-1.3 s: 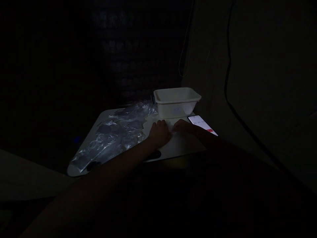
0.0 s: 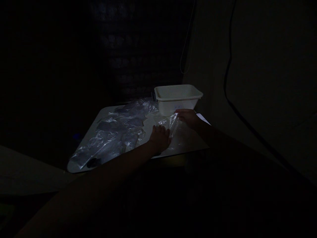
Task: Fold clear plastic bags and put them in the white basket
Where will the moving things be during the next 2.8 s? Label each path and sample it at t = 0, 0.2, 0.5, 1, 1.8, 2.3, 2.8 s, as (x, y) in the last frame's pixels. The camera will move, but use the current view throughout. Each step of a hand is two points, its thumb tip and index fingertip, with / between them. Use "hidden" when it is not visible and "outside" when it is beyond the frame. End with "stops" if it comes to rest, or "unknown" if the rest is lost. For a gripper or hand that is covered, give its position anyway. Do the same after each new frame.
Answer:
clear plastic bag: (172, 130) (172, 126) (170, 127) (168, 128) (164, 128) (160, 126) (163, 131)
left hand: (172, 139)/(169, 130) (173, 140)/(167, 129) (171, 137)/(164, 129) (169, 136)/(161, 128) (159, 134)/(154, 115) (157, 132)/(154, 118) (160, 135)/(159, 127)
right hand: (178, 114)/(175, 111) (182, 113)/(178, 111) (182, 120)/(178, 118) (176, 123)/(173, 121) (171, 124)/(167, 125) (165, 121)/(165, 122) unknown

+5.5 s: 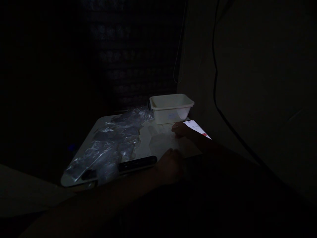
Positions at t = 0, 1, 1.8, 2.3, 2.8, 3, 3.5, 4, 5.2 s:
clear plastic bag: (167, 143) (171, 141) (171, 144) (171, 145) (167, 150) (166, 148) (162, 144) (162, 138) (160, 138)
left hand: (184, 172)/(182, 165) (172, 148)/(171, 139) (173, 151)/(170, 141) (173, 150)/(173, 142) (171, 148)/(171, 140) (164, 140)/(164, 132) (151, 140)/(155, 134) (153, 143)/(152, 149) (151, 141)/(149, 141)
right hand: (173, 132)/(171, 132) (176, 129)/(173, 130) (177, 149)/(174, 135) (174, 152)/(171, 137) (178, 165)/(170, 146) (177, 165)/(169, 149) (175, 147)/(168, 143) (171, 141)/(168, 139) (171, 137)/(170, 139)

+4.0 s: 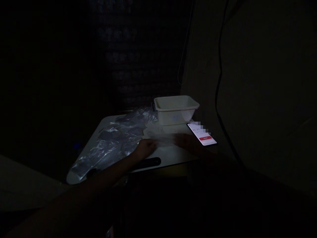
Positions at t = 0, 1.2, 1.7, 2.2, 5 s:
left hand: (156, 144)/(155, 150) (154, 142)/(153, 142) (155, 142)/(154, 143) (155, 144)/(155, 143) (158, 150)/(158, 142)

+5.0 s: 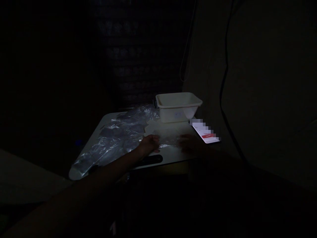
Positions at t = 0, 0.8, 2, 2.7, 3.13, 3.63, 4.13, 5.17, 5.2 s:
clear plastic bag: (169, 140) (171, 139) (172, 142) (170, 140) (170, 140) (170, 141) (174, 142) (176, 134) (174, 135)
left hand: (159, 147)/(159, 140) (158, 148)/(160, 144) (168, 150)/(167, 139) (170, 145)/(166, 136) (170, 144)/(164, 135) (170, 145)/(166, 136) (168, 144)/(167, 138) (169, 129)/(171, 130) (167, 125)/(169, 126)
right hand: (180, 141)/(177, 140) (183, 141)/(181, 136) (178, 146)/(177, 136) (172, 141)/(171, 134) (176, 141)/(175, 134) (173, 142)/(172, 135) (181, 140)/(176, 137) (189, 121)/(180, 127) (189, 121)/(180, 127)

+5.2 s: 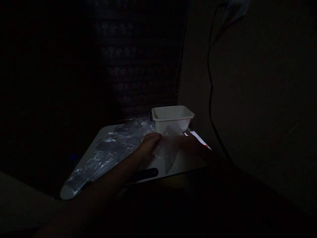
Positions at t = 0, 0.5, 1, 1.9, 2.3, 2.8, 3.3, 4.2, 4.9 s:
clear plastic bag: (169, 147) (161, 143) (162, 148) (160, 146) (162, 152) stops
left hand: (162, 138)/(164, 139) (153, 142)/(155, 143) (152, 151)/(152, 149) (151, 151)/(151, 147) (149, 150)/(152, 148) (152, 147)/(155, 144) (157, 156)/(156, 147) stops
right hand: (183, 133)/(176, 139) (175, 142)/(169, 145) (177, 146)/(172, 149) (174, 149)/(169, 145) (175, 146)/(173, 146) (179, 139)/(176, 136) (157, 154)/(156, 145) (168, 153)/(168, 146) (172, 147)/(169, 142)

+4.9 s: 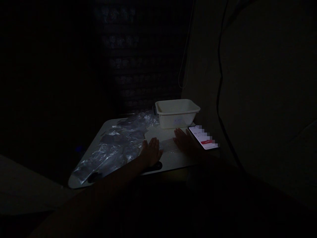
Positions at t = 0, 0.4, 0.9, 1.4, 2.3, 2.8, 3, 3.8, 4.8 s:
right hand: (176, 141)/(172, 136) (161, 150)/(160, 142) (171, 147)/(170, 139) (179, 148)/(174, 144) (164, 147)/(163, 140) (173, 146)/(172, 139) (178, 146)/(176, 142) (170, 138)/(172, 137) (169, 139)/(169, 139)

